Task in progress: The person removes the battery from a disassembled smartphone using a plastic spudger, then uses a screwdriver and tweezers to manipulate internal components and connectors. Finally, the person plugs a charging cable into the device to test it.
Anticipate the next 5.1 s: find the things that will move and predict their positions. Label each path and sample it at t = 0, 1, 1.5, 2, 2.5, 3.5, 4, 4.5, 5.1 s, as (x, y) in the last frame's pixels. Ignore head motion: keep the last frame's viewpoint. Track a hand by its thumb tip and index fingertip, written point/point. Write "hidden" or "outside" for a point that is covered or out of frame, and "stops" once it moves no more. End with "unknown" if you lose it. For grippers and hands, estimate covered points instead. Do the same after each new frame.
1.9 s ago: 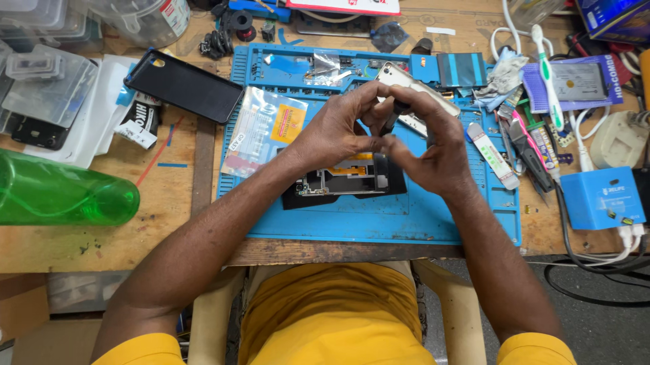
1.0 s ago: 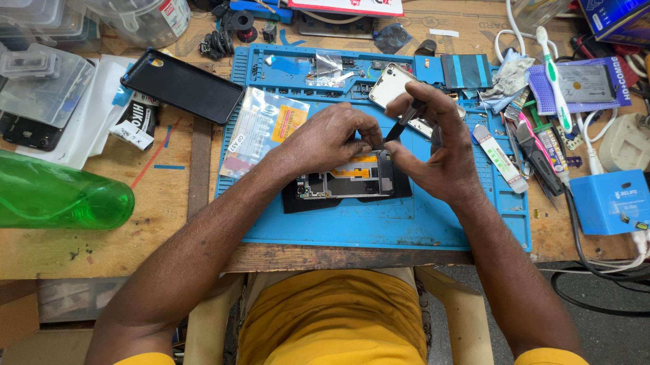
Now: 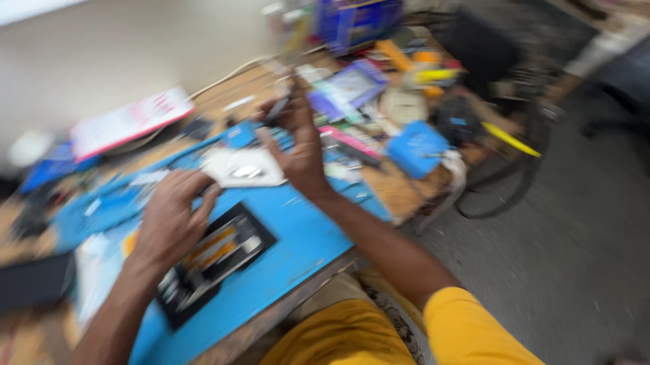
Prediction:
black and silver precision screwdriver: (278, 107) (263, 125) (261, 180) (259, 184) (252, 194) (256, 181) (257, 174) (261, 180) (258, 184)
left hand: (220, 190)/(219, 186) (241, 265)/(220, 212) (263, 251)/(239, 199) (266, 248)/(241, 199) (262, 231)/(237, 179) (271, 206)/(245, 150) (275, 194)/(251, 143) (221, 170)/(195, 134) (219, 177)/(213, 164)
right hand: (261, 133)/(289, 76) (250, 138)/(242, 129) (257, 188)/(249, 153) (255, 198)/(244, 161) (253, 200)/(232, 169) (261, 196)/(249, 165) (263, 193)/(237, 154) (271, 189)/(246, 154) (267, 195)/(238, 155)

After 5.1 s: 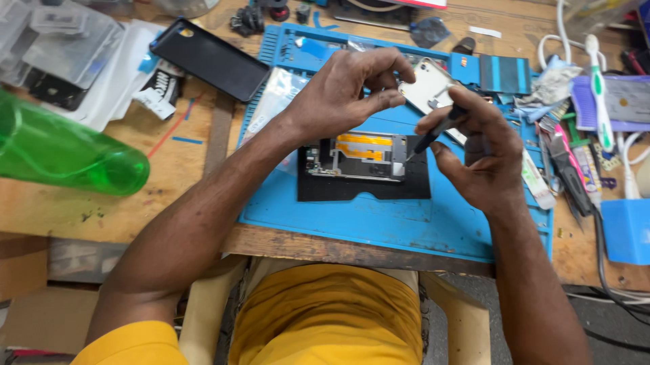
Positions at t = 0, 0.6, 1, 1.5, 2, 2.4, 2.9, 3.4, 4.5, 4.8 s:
black and silver precision screwdriver: (435, 132) (456, 117) (485, 104) (517, 89) (539, 83) (458, 111) (437, 121) stops
left hand: (404, 97)/(410, 80) (396, 154)/(408, 136) (393, 158)/(393, 159) (399, 155)/(392, 150) (434, 106)/(431, 104) (388, 142)/(395, 108) (378, 189)/(381, 135) (378, 188)/(380, 137) (421, 146)/(446, 90) (422, 147)/(446, 84)
right hand: (426, 148)/(451, 91) (432, 135)/(486, 72) (461, 117)/(546, 58) (492, 108)/(590, 69) (514, 91)/(637, 45) (440, 119)/(494, 73) (418, 131)/(448, 86) (408, 135)/(448, 90) (422, 134)/(449, 90) (423, 137)/(451, 92)

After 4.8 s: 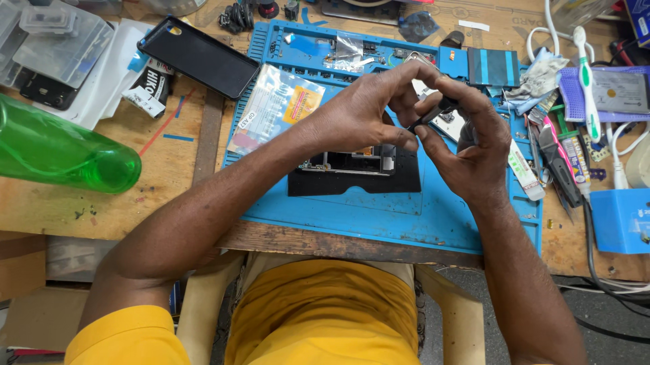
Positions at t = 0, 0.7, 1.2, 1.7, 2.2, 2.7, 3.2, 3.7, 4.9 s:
black and silver precision screwdriver: (428, 116) (424, 119) (447, 106) (522, 79) (411, 137) (410, 143) (406, 143) (411, 140) (418, 144)
left hand: (413, 141)/(436, 78) (401, 135)/(426, 97) (392, 149)/(389, 139) (421, 99)/(433, 98) (367, 180)/(377, 125) (367, 179)/(376, 126) (367, 181)/(376, 128) (398, 156)/(425, 91) (401, 171)/(426, 111)
right hand: (413, 131)/(438, 85) (417, 133)/(445, 75) (427, 120)/(484, 60) (495, 89)/(603, 56) (402, 139)/(419, 98) (396, 153)/(415, 114) (398, 160)/(408, 115) (403, 156)/(419, 110) (404, 157)/(420, 109)

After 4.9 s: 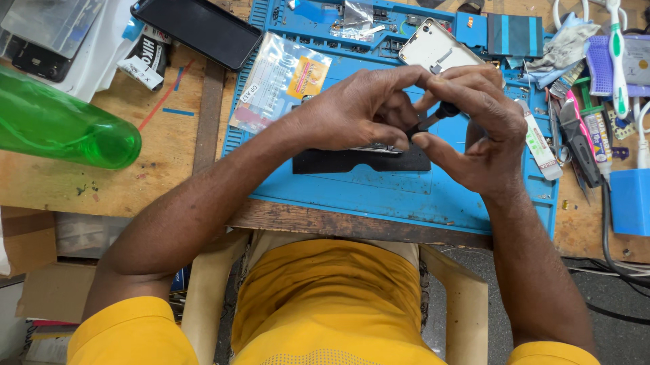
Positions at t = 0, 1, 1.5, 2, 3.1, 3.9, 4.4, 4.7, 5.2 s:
black and silver precision screwdriver: (430, 121) (422, 121) (419, 128) (440, 107) (528, 60) (454, 86) (398, 82) (458, 65) (463, 125)
left hand: (409, 150)/(439, 85) (378, 48)/outside (377, 31)/outside (386, 99)/(389, 87) (387, 141)/(382, 132) (338, 131)/(346, 63) (335, 164)/(333, 88) (325, 163)/(320, 86) (322, 173)/(319, 101)
right hand: (414, 135)/(434, 82) (412, 138)/(432, 76) (414, 149)/(433, 83) (426, 131)/(470, 48) (501, 71)/outside (441, 90)/(505, 38) (388, 91)/(424, 34) (443, 64)/(508, 13) (436, 114)/(437, 103)

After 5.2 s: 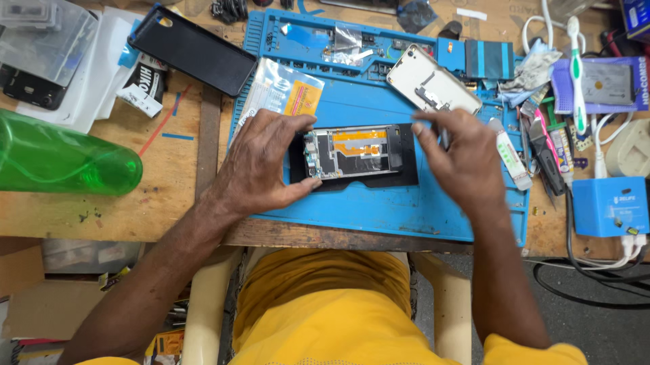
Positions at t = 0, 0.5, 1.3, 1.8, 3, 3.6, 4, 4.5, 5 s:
black and silver precision screwdriver: (445, 137) hidden hidden (458, 179) (476, 144) (462, 158) (462, 161) (463, 158) (447, 137)
opened smartphone with orange flex cables: (352, 152) (367, 160) (371, 166) (351, 151) stops
small black speaker module: (394, 148) (409, 143) (410, 145) (411, 146) (451, 106) stops
left hand: (317, 185)/(313, 119) (339, 202)/(329, 145) (345, 209)/(337, 157) (321, 186)/(315, 129) (327, 182)/(329, 131) (373, 147)/(370, 148) (350, 162)/(351, 154) (353, 189)/(357, 158) (354, 189)/(356, 161)
right hand: (420, 127)/(421, 116) (395, 141)/(411, 138) (408, 139)/(417, 136) (423, 133)/(431, 147) (477, 121)/(478, 91) (467, 157)/(531, 130) (469, 161)/(534, 140) (443, 154)/(476, 138) (443, 131)/(464, 122)

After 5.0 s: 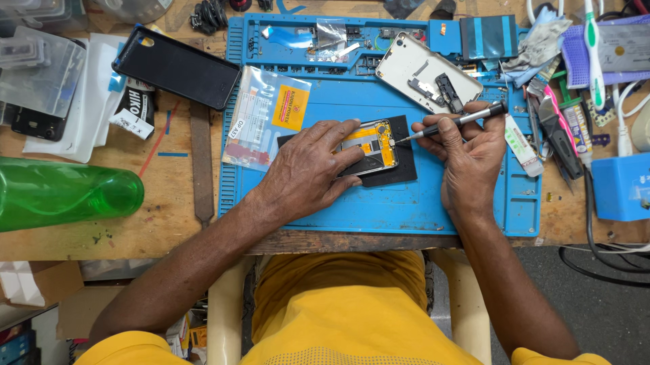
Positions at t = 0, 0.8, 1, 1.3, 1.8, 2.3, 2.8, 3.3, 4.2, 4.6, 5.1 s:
black and silver precision screwdriver: (451, 124) (454, 124) (449, 125) (451, 125) (449, 127) (461, 127) (467, 138) (483, 148) (500, 136) (500, 132) (468, 159)
left hand: (357, 186)/(356, 157) (360, 187)/(380, 137) (363, 188)/(386, 136) (361, 188)/(385, 137) (363, 188)/(391, 140) (362, 188)/(376, 147) (362, 197)/(376, 154) (364, 200)/(378, 156) (289, 189)/(267, 143) (324, 196)/(291, 124) (317, 182)/(309, 116)
right hand: (446, 118)/(468, 106) (445, 121)/(466, 107) (443, 124)/(464, 111) (443, 122)/(464, 110) (433, 130)/(455, 114) (450, 126)/(474, 112) (454, 136)/(482, 127) (466, 147)/(499, 143) (487, 137)/(522, 129) (484, 129)/(512, 107) (460, 165)/(470, 135)

